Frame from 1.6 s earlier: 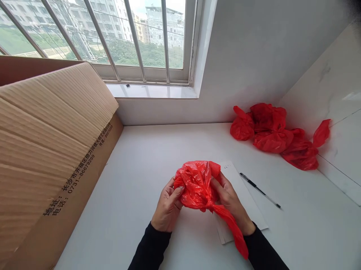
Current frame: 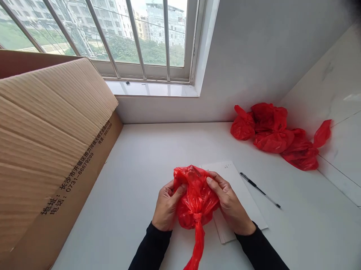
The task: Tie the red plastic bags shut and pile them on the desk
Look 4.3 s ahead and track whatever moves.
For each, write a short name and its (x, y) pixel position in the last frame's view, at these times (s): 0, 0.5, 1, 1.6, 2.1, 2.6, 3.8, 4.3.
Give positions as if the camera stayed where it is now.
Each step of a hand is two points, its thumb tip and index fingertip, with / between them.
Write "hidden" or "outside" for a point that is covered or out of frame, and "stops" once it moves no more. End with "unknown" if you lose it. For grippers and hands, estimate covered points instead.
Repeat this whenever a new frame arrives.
knotted red plastic bag: (195, 197) (194, 203) (192, 199) (193, 194) (184, 190) (192, 193) (187, 179) (185, 179)
left hand: (187, 185)/(190, 181) (192, 190)/(193, 185) (186, 183)/(189, 186) (187, 185)/(190, 182) (178, 179)/(178, 179) (189, 192)/(189, 176) (184, 185)/(180, 175) (186, 186)/(184, 177)
right hand: (208, 178)/(200, 172) (203, 186)/(196, 176) (203, 184)/(196, 185) (199, 187)/(196, 180) (197, 194)/(194, 180) (198, 189)/(202, 192) (203, 183)/(201, 167) (203, 186)/(201, 179)

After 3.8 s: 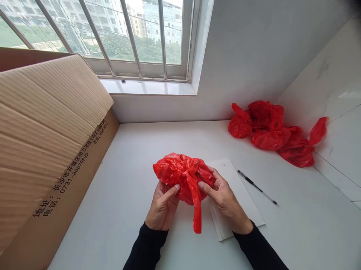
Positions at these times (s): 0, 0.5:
right hand: (199, 181)/(198, 165) (199, 184)/(198, 177)

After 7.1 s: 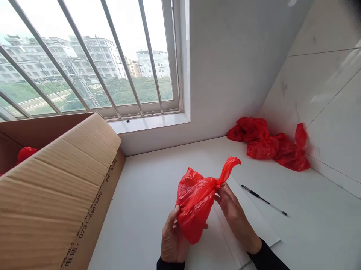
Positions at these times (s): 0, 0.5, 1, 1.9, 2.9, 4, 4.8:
knotted red plastic bag: (195, 202) (210, 221) (209, 222) (212, 221) (200, 212) (195, 198) (200, 213)
left hand: (179, 206)/(189, 204) (195, 209)/(202, 213) (195, 213)/(199, 210) unknown
right hand: (220, 188)/(211, 186) (216, 193)/(212, 194) (213, 197)/(215, 203) (216, 195)/(217, 203) (211, 199)/(209, 205) (213, 202)/(205, 193) (215, 192)/(208, 191)

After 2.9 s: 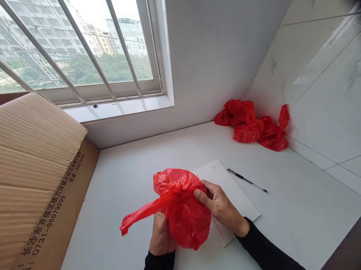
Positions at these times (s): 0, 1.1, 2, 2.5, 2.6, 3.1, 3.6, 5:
knotted red plastic bag: (184, 206) (178, 192) (184, 207) (177, 201) (181, 196) (190, 189) (190, 191) (185, 200)
left hand: (178, 203)/(179, 187) (179, 204)/(177, 193) (174, 203)/(180, 196) (180, 210)/(180, 203) (179, 208)/(181, 195) (188, 204)/(179, 184) (183, 201)/(182, 187) (176, 210)/(181, 191)
right hand: (196, 192)/(194, 197) (197, 195)/(189, 185) (200, 184)/(193, 182) (190, 204)/(192, 192) (196, 194)/(198, 190) (205, 179)/(202, 178) (202, 183)/(198, 184) (199, 190)/(193, 183)

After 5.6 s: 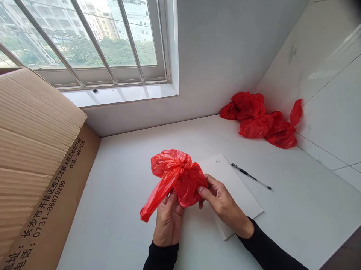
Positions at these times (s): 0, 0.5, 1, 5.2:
right hand: (198, 187)/(192, 186) (195, 190)/(191, 189) (196, 192)/(193, 193) (226, 115)/(231, 111)

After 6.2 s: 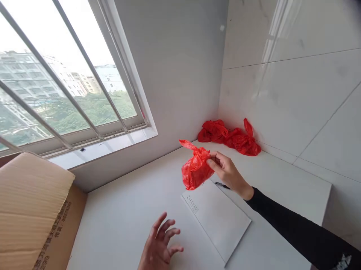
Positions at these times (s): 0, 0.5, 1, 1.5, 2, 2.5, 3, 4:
knotted red plastic bag: (197, 170) (161, 234) (168, 239) (171, 238) (169, 236) (162, 236) (161, 235) (175, 228)
left hand: (157, 227)/(168, 214) (160, 245)/(161, 231) (165, 240)/(168, 232) (166, 238)/(166, 229) (156, 238)/(165, 227) (161, 243)/(161, 237) (158, 241)/(160, 232) (166, 241)/(165, 222)
right hand: (207, 161)/(203, 161) (175, 218)/(172, 211) (179, 213)/(174, 216) (185, 207)/(177, 208) (180, 216)/(174, 212) (179, 220)/(171, 216) (176, 229)/(174, 228) (187, 206)/(182, 203)

